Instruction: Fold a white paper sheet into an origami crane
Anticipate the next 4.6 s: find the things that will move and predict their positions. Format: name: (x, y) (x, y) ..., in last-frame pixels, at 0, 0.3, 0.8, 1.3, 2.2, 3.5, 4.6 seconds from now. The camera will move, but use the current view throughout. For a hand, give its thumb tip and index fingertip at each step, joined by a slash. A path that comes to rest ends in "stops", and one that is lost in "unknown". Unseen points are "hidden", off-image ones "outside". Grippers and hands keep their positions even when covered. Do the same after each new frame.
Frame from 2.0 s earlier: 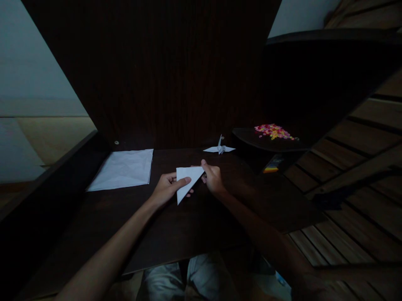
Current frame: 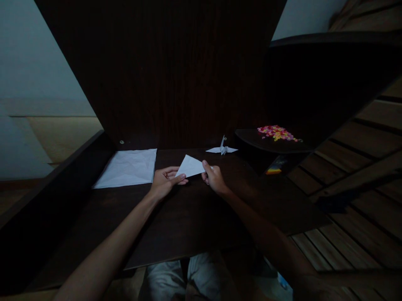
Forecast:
left hand: (188, 177)/(185, 170) (186, 177)/(185, 170) (191, 184)/(186, 183) (193, 184)/(190, 187) (194, 177)/(192, 182) (183, 175)/(180, 166) (181, 170)/(180, 162)
right hand: (205, 161)/(205, 181) (207, 159)/(205, 177) (207, 158)/(205, 176) (210, 155)/(207, 174) (202, 161)/(201, 178) (202, 162)/(201, 169) (194, 172)/(194, 165)

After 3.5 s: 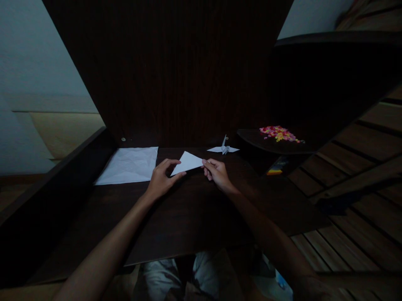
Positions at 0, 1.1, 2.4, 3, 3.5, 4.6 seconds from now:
white origami paper sheet: (188, 162) (189, 172) (193, 175) (190, 165) (193, 171) (197, 172)
left hand: (185, 173)/(181, 164) (182, 168)/(181, 160) (186, 176)/(185, 173) (174, 161)/(176, 163) (175, 180)/(179, 167) (178, 170)/(181, 171)
right hand: (203, 160)/(202, 168) (195, 170)/(196, 164) (201, 164)/(199, 162) (199, 166)/(198, 169) (204, 163)/(205, 166) (206, 162)/(202, 163)

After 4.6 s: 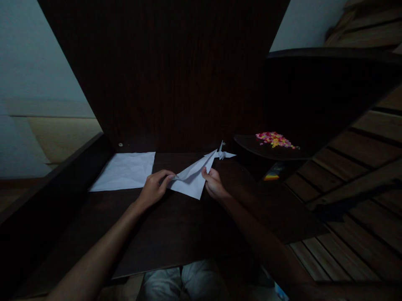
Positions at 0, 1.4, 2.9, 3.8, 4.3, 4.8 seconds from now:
white origami paper sheet: (193, 178) (180, 174) (182, 174) (182, 173) (177, 162) (184, 171)
left hand: (174, 177)/(177, 177) (163, 170)/(162, 170) (167, 175)/(165, 173) (166, 174)/(165, 169) (165, 170)/(158, 163) (173, 175)/(169, 171)
right hand: (202, 169)/(199, 169) (198, 174)/(197, 172) (200, 173)/(198, 172) (201, 172)/(198, 168) (201, 173)/(200, 166) (195, 174)/(198, 171)

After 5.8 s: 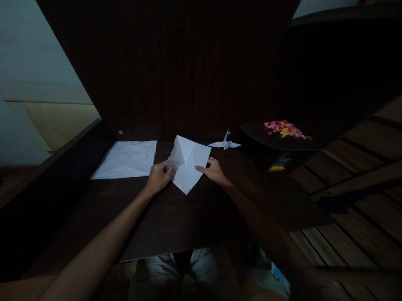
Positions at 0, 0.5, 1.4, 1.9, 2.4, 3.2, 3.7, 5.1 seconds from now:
white origami paper sheet: (188, 163) (187, 164) (184, 173) (184, 172) (182, 172) (185, 170) (186, 176) (184, 181)
left hand: (175, 167)/(176, 167) (176, 171)/(180, 168) (179, 179)/(186, 173) (183, 177)/(184, 163) (179, 174)/(177, 155) (178, 170)/(179, 156) (175, 175)/(185, 162) (173, 181)/(185, 166)

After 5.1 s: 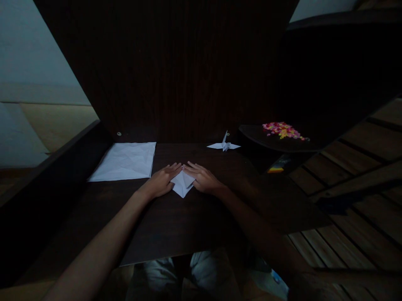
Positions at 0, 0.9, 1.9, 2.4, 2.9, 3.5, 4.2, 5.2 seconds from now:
white origami paper sheet: (183, 182) (182, 181) (186, 176) (183, 166) (184, 170) (186, 170) (187, 171) (188, 176)
left hand: (172, 182)/(184, 167) (183, 192)/(184, 169) (183, 174)/(178, 160) (180, 166)/(176, 162) (179, 168)/(174, 154) (180, 167)/(177, 155) (179, 167)/(178, 163) (184, 173)/(185, 169)
right hand: (193, 181)/(181, 169) (184, 189)/(182, 169) (191, 168)/(196, 157) (189, 170)/(189, 164) (191, 169)/(190, 160) (194, 165)/(193, 158) (196, 163)/(193, 159) (189, 169)/(194, 153)

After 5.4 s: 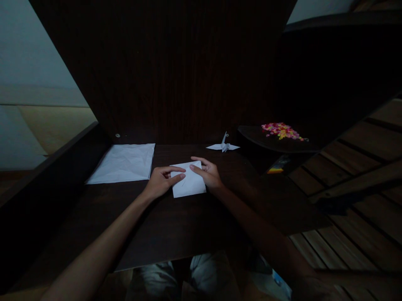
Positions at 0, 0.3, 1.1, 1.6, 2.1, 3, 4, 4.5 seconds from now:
white origami paper sheet: (188, 179) (190, 179) (184, 172) (184, 172) (185, 171) (186, 175) (181, 168) (189, 179)
left hand: (185, 176)/(185, 172) (186, 178)/(186, 172) (177, 167)/(175, 158) (178, 169)/(177, 159) (177, 170)/(179, 169) (179, 169)/(180, 171) (173, 163)/(166, 154) (189, 183)/(188, 173)
right hand: (190, 167)/(191, 158) (197, 161)/(199, 150) (196, 165)/(195, 157) (193, 168)/(190, 160) (191, 170)/(188, 169) (199, 165)/(197, 169) (189, 179)/(195, 149) (193, 167)/(200, 155)

